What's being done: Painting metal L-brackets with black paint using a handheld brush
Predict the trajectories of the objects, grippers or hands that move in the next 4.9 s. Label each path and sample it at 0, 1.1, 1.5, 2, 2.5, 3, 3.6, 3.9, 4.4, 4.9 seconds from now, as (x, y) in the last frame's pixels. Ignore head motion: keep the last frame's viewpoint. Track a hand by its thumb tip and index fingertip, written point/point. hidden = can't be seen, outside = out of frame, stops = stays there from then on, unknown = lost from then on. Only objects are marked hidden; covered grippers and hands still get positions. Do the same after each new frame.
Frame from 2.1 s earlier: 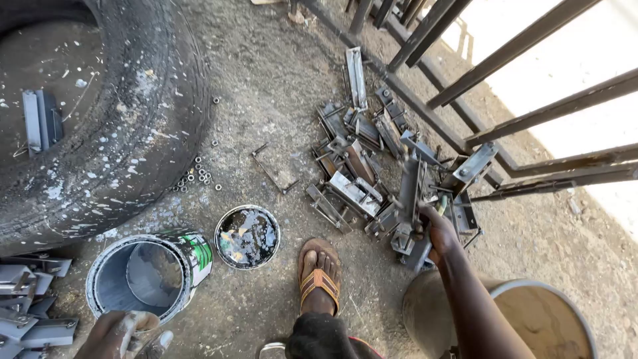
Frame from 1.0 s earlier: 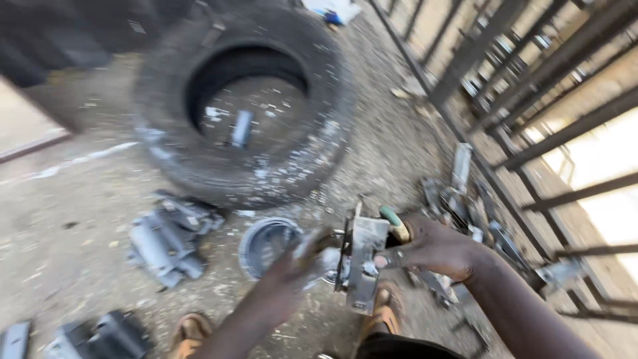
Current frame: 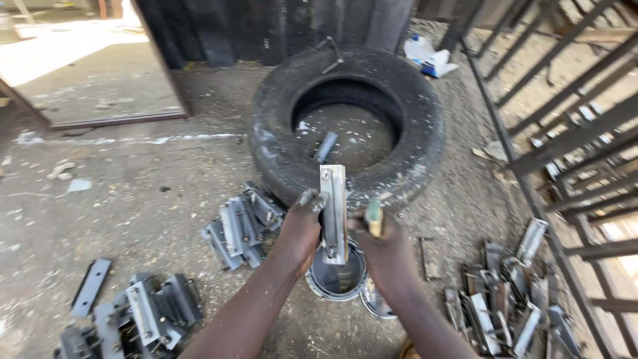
metal L-bracket with two holes: (333, 214) (295, 201) (330, 225) (330, 197) (287, 163) (287, 169) (312, 200) (320, 206) (327, 206) (348, 199)
paintbrush with green-tipped wooden handle: (375, 221) (312, 342) (359, 260) (382, 244) (361, 247) (335, 261) (348, 265) (352, 261) (371, 251) (403, 208)
left hand: (325, 195)/(331, 197) (282, 194)/(291, 184) (326, 210)/(332, 209) (315, 210)/(319, 215) (282, 188)/(285, 183) (271, 185)/(280, 183) (295, 197)/(297, 205) (303, 207)/(303, 213) (300, 209)/(301, 219) (313, 202)/(317, 217)
right hand: (344, 228)/(350, 223) outside/(313, 343) (338, 225)/(340, 227) (391, 213)/(379, 231) (361, 251)/(362, 244) (329, 268)/(335, 265) (348, 268)/(353, 268) (354, 262)/(358, 264) (382, 245)/(380, 247) (414, 214)/(410, 199)

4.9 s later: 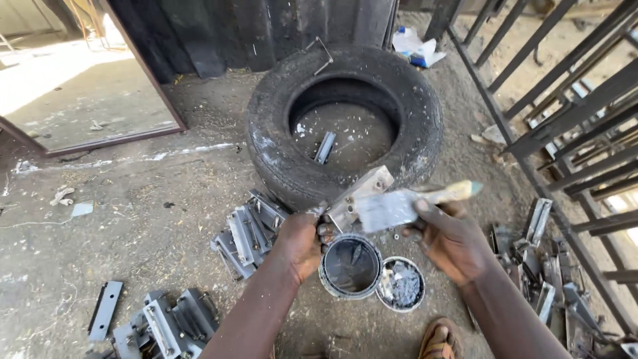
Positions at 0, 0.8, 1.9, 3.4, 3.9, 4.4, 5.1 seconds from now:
metal L-bracket with two holes: (357, 197) (375, 193) (377, 203) (384, 214) (375, 211) (380, 209) (392, 214)
paintbrush with green-tipped wooden handle: (414, 202) (411, 198) (479, 183) (452, 186) (431, 209) (436, 201) (468, 181)
left hand: (322, 204)/(328, 218) (338, 208)/(337, 222) (343, 209)/(349, 214) (360, 239)/(364, 246) (347, 234)/(349, 236) (351, 234)/(349, 232) (360, 237)/(365, 236)
right hand: (425, 207)/(419, 193) (423, 196)/(419, 184) (461, 190)/(465, 179) (445, 193)/(444, 179) (435, 217)/(419, 198) (432, 209)/(426, 192) (466, 187)/(469, 174)

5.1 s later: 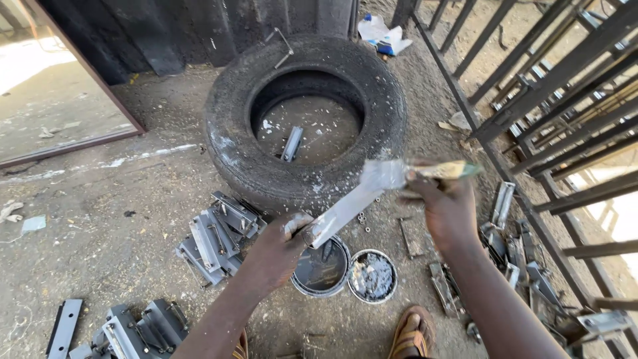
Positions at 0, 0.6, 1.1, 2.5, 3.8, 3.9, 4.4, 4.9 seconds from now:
metal L-bracket with two holes: (344, 211) (333, 200) (348, 201) (320, 186) (342, 198) (342, 200) (342, 214) (334, 197)
paintbrush with green-tipped wooden handle: (417, 173) (405, 192) (439, 171) (360, 209) (418, 174) (381, 204) (396, 192) (417, 172)
left hand: (312, 238)/(318, 235) (302, 225)/(308, 221) (307, 226)/(314, 224) (291, 205)/(297, 201) (304, 214)/(306, 206) (306, 218)/(306, 208) (313, 230)/(317, 225) (295, 219)/(300, 212)
right hand: (415, 179)/(418, 165) (393, 198)/(391, 183) (430, 173)/(433, 161) (359, 213)/(356, 198) (406, 189)/(408, 176) (381, 207)/(377, 192) (399, 194)/(395, 185) (414, 183)/(416, 167)

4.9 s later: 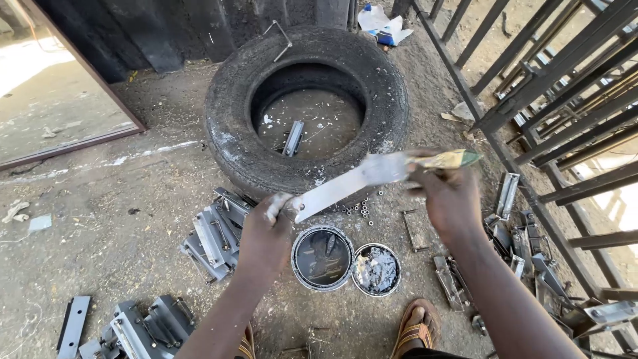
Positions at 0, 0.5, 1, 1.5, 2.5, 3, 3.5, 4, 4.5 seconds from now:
metal L-bracket with two holes: (334, 191) (334, 196) (324, 185) (332, 185) (330, 227) (323, 214) (319, 212) (249, 163) (234, 161)
paintbrush with green-tipped wooden handle: (417, 164) (431, 159) (355, 218) (405, 176) (347, 225) (339, 224) (318, 242) (346, 248) (323, 248)
left hand: (295, 214)/(300, 208) (296, 204)/(298, 214) (292, 205)/(296, 209) (293, 201)/(289, 215) (322, 238)/(317, 244) (326, 229)/(320, 235) (316, 227)/(320, 248) (236, 187)/(250, 198) (219, 179)/(237, 190)
right hand: (414, 175)/(416, 159) (420, 171)/(419, 156) (353, 233)/(347, 213) (397, 188)/(396, 167) (350, 236)/(356, 236) (350, 233)/(351, 228) (329, 243)/(330, 236) (339, 243)/(344, 247) (311, 263)/(322, 259)

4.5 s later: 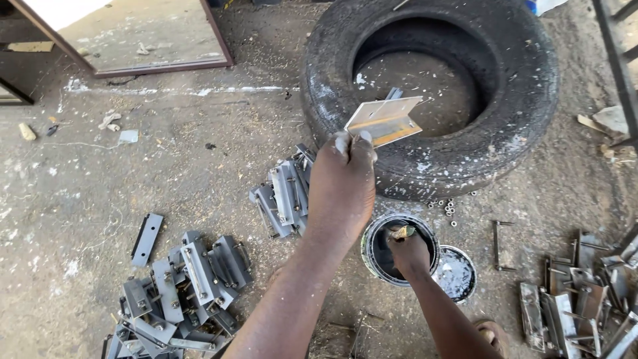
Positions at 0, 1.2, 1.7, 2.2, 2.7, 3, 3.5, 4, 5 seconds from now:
metal L-bracket with two holes: (384, 122) (449, 178) (474, 191) (467, 186) (473, 183) (473, 184) (464, 175) (486, 208) (488, 205)
paintbrush with green-tipped wooden handle: (401, 234) (562, 219) (586, 209) (578, 202) (626, 204) (622, 203) (637, 206) (575, 202) (540, 203)
left hand: (361, 140)/(374, 158) (412, 179)/(412, 190) (440, 193)/(436, 205) (426, 186)/(430, 196) (427, 184)/(435, 188) (426, 184)/(437, 186) (420, 182)/(429, 191) (449, 203)/(442, 226) (458, 207)/(457, 226)
right hand: (385, 247)/(394, 245) (575, 213)/(536, 208) (571, 204)/(563, 203) (576, 199)/(567, 192) (609, 198)/(604, 198) (610, 199)/(598, 197) (613, 204)/(609, 191) (553, 209)/(555, 185) (534, 218)/(530, 198)

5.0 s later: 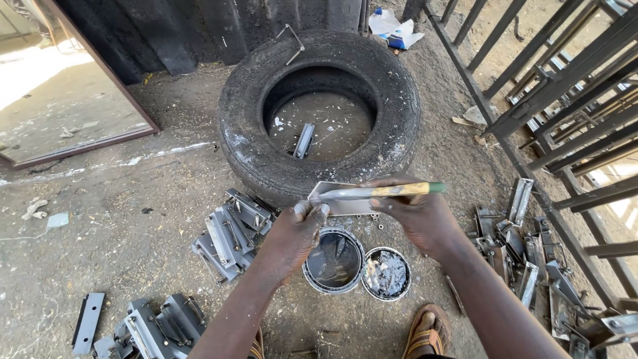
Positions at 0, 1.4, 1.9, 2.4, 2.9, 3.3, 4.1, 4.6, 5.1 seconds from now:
metal L-bracket with two holes: (344, 201) (342, 195) (338, 187) (342, 182) (337, 177) (343, 182) (345, 189) (349, 205) (344, 190)
paintbrush with green-tipped wooden handle: (377, 191) (382, 187) (401, 176) (413, 165) (442, 160) (436, 166) (404, 170) (406, 172) (442, 161)
left hand: (323, 208)/(328, 223) (322, 205)/(323, 215) (311, 198)/(311, 211) (313, 199)/(313, 207) (308, 195)/(300, 208) (312, 199)/(303, 211) (319, 205)/(314, 214) (335, 225)/(331, 230) (315, 202)/(325, 214)
right hand: (375, 203)/(371, 189) (373, 199)/(372, 187) (388, 187)/(393, 177) (400, 180)/(404, 166) (423, 173)/(429, 158) (419, 178)/(427, 163) (404, 190)/(409, 176) (399, 184)/(394, 174) (430, 168)/(429, 161)

